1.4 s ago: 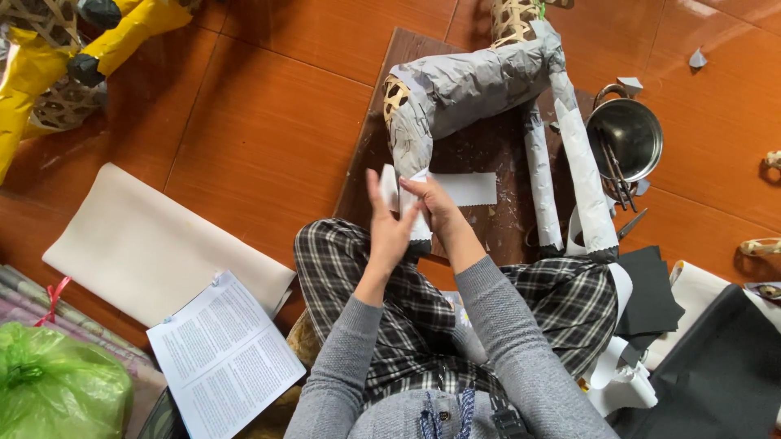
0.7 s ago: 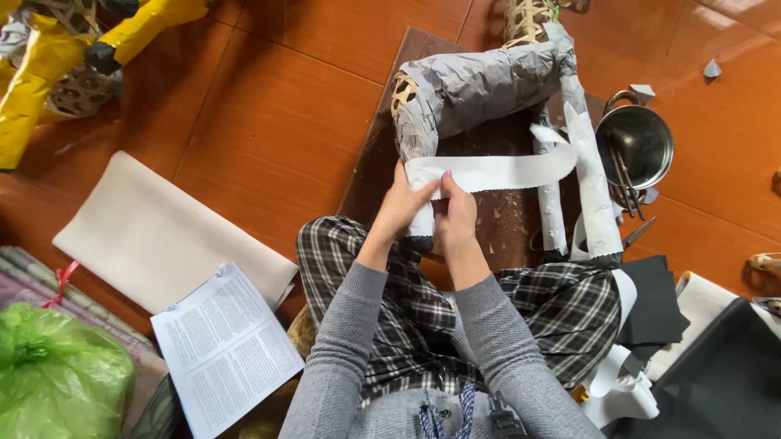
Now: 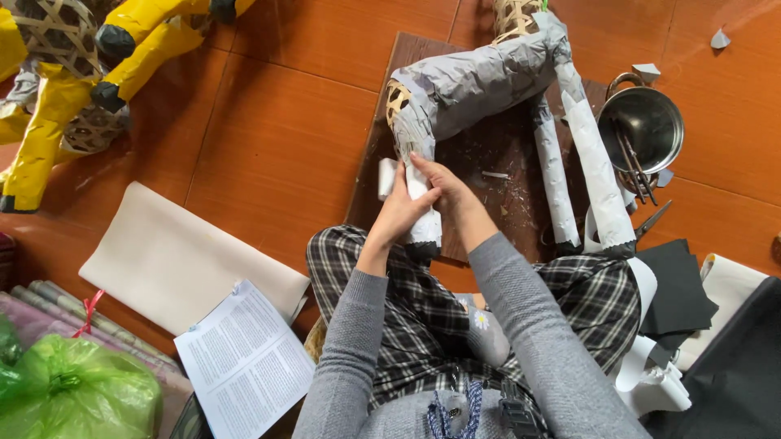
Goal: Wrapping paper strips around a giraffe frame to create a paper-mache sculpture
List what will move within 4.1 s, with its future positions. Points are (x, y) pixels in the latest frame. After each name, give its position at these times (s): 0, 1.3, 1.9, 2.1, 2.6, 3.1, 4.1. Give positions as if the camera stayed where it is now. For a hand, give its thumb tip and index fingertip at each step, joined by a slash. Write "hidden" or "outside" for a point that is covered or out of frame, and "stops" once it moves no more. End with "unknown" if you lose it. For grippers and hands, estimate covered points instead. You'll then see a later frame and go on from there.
white paper strip: (403, 179) (431, 157) (398, 160) (369, 140) (383, 130) (393, 128) (427, 138)
left hand: (445, 190)/(403, 155) (436, 169)/(389, 139) (436, 167)/(396, 145) (404, 145)/(367, 123) (369, 130)/(360, 113) (393, 134)/(388, 114) (408, 172)/(381, 163)
right hand: (407, 152)/(402, 161) (448, 173)/(443, 180) (412, 119)/(394, 134) (405, 115)/(390, 137) (412, 122)/(397, 152) (413, 109)/(399, 147) (413, 194)/(433, 155)

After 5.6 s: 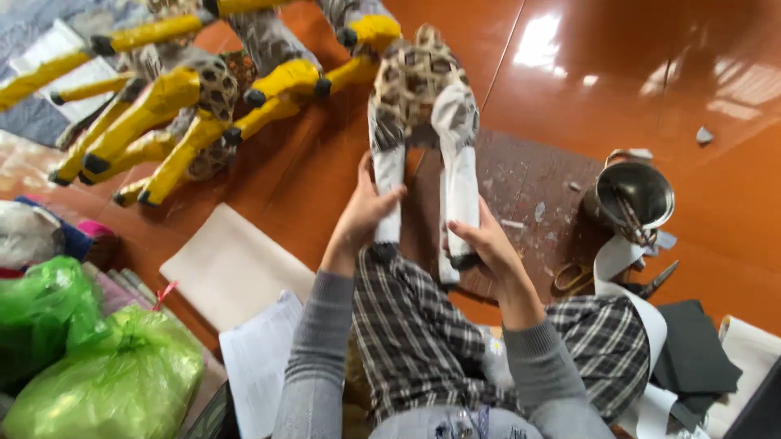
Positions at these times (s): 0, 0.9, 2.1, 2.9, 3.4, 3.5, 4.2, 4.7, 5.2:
bamboo giraffe frame with white paper legs: (421, 104) (430, 117) (403, 85) stops
white paper strip: (616, 262) (616, 262) (616, 262) (625, 276) (641, 355) (639, 357) (637, 375) (598, 388) (622, 372)
left hand: (410, 185)/(374, 149) (405, 179)/(378, 117) (344, 188)/(342, 170) (453, 284)/(457, 274) (500, 317)/(504, 301) (517, 333)/(521, 310) (555, 347)/(568, 330) (549, 344)/(547, 341) (505, 312)/(508, 319)
right hand: (448, 221)/(458, 184) (434, 247)/(452, 211) (453, 231)/(459, 207) (638, 300)/(651, 309) (535, 336)/(547, 326) (546, 338)/(548, 325) (563, 333)/(562, 330) (552, 335)/(551, 344) (540, 345)/(533, 344)

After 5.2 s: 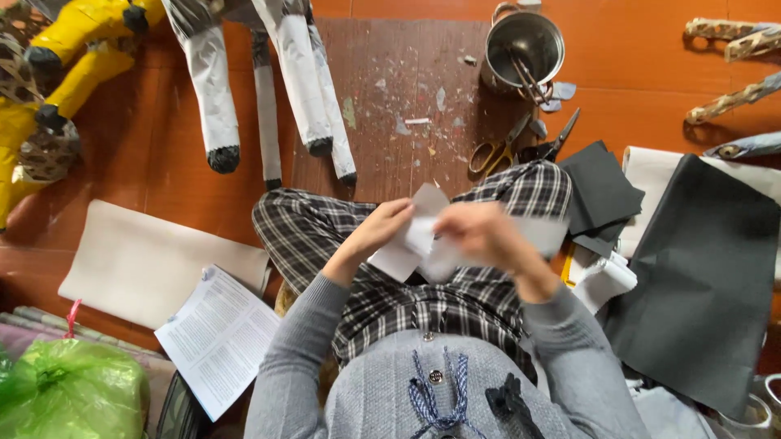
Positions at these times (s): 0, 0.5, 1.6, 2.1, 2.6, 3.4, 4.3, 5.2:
white paper strip: (494, 238) (414, 229) (416, 98) (413, 99) (397, 95) (375, 94) (373, 91) (378, 102)
white paper strip: (400, 254) (432, 186) (412, 175) (405, 82) stops
pair of glue chopsticks: (528, 78) (528, 78) (528, 49) (522, 69) (442, 131) (395, 118) (398, 165) (418, 185)
left hand: (415, 213)/(421, 218) (412, 187)/(424, 199) (407, 164)/(399, 152) (397, 163)/(391, 158) (410, 161)/(396, 161) (401, 171)/(399, 166) (397, 175)/(398, 166) (385, 149)/(384, 153)
right hand: (442, 235)/(434, 236) (344, 362)/(358, 342) (525, 79)/(533, 72) (526, 87)/(529, 85) (453, 157)/(452, 138) (410, 150)/(409, 127) (417, 211)/(413, 178) (436, 225)/(428, 199)

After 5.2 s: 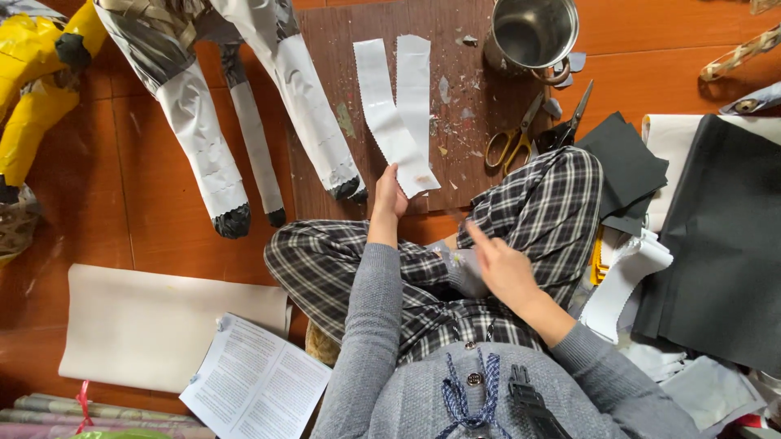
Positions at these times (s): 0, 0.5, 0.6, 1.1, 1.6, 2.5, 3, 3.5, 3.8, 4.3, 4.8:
bamboo giraffe frame with white paper legs: (195, 18) (195, 18) (195, 18) (195, 18) (195, 18) outside (264, 67) (273, 66) (259, 78) stops
white paper strip: (389, 122) (387, 118) (385, 117) (393, 132) (431, 147) (508, 190) (406, 142) (403, 126) (339, 147) (312, 164) (299, 167)
pair of glue chopsticks: (449, 210) (465, 185) (457, 195) (549, 50) (551, 65) stops
left hand: (393, 163)/(390, 164) (399, 155)/(391, 156) (397, 154)/(390, 156) (410, 166)/(408, 156) (421, 165)/(423, 157) (326, 180)/(344, 174) (379, 234)/(392, 211) (309, 163)/(317, 164) (296, 159)/(315, 158) (298, 172)/(328, 152) (273, 179)/(305, 172)
right hand: (477, 252)/(464, 225) (485, 234)/(480, 207) (476, 243)/(464, 214) (555, 97)/(565, 70) (490, 169)/(485, 170) (518, 187)/(521, 159) (422, 151)/(416, 130) (436, 132)/(417, 101) (352, 170)/(348, 158) (318, 172)/(317, 168) (336, 191)/(327, 158)

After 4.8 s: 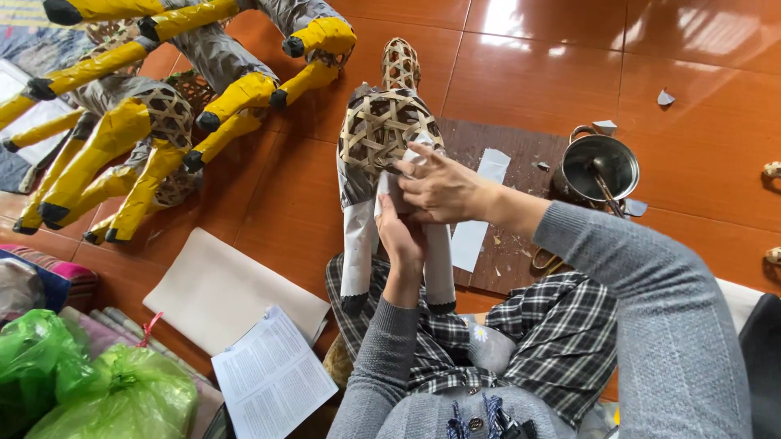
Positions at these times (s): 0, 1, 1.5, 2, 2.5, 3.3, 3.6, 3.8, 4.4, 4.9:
white paper strip: (393, 189) (426, 162) (419, 163) stops
white paper strip: (473, 226) (473, 226) (473, 226) (473, 226) (468, 202) (474, 211) (475, 221) stops
pair of glue chopsticks: (607, 193) (607, 193) (607, 193) (607, 193) (607, 193) (607, 193) (599, 176) (598, 182) (530, 239) (500, 182)
left hand: (376, 188)/(394, 194) (445, 197)/(446, 174) (441, 200)/(441, 177) (443, 209)/(442, 185) (441, 282)/(436, 267) (468, 251)/(458, 253) (468, 263)/(460, 255) (474, 267)/(467, 258) (482, 268)/(472, 260) (471, 272)/(468, 263)
right hand: (408, 215)/(410, 194) (437, 149)/(434, 150) (435, 143)/(443, 136) (429, 122)/(428, 127) (465, 250)/(463, 245) (468, 273)/(469, 258) (590, 198)/(593, 196) (595, 204)/(610, 199) (540, 255)/(537, 243) (503, 231)/(507, 206)

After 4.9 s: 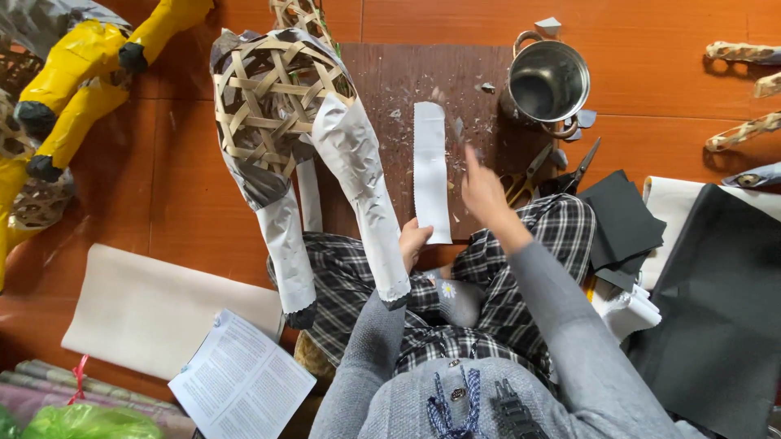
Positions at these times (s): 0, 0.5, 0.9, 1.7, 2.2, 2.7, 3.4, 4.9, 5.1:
white paper strip: (431, 173) (431, 175) (440, 164) (470, 186) (480, 205) (393, 352) (341, 284) (304, 242) (302, 246)
pair of glue chopsticks: (454, 127) (447, 116) (468, 210) (565, 131) (563, 140) stops
left hand: (437, 228)/(432, 218) (436, 234)/(434, 222) (454, 194)/(451, 192) (461, 177)/(464, 175) (480, 197)/(482, 178) (330, 295)/(368, 230) (286, 278)/(290, 270) (235, 219)/(235, 223) (210, 225)/(213, 228)
right hand: (466, 183)/(466, 154) (460, 166)/(459, 132) (495, 263)/(492, 235) (561, 179)/(567, 159) (549, 204)/(505, 208) (489, 407)/(490, 390) (362, 282)/(360, 269) (325, 172)/(350, 173) (333, 171)/(351, 177)

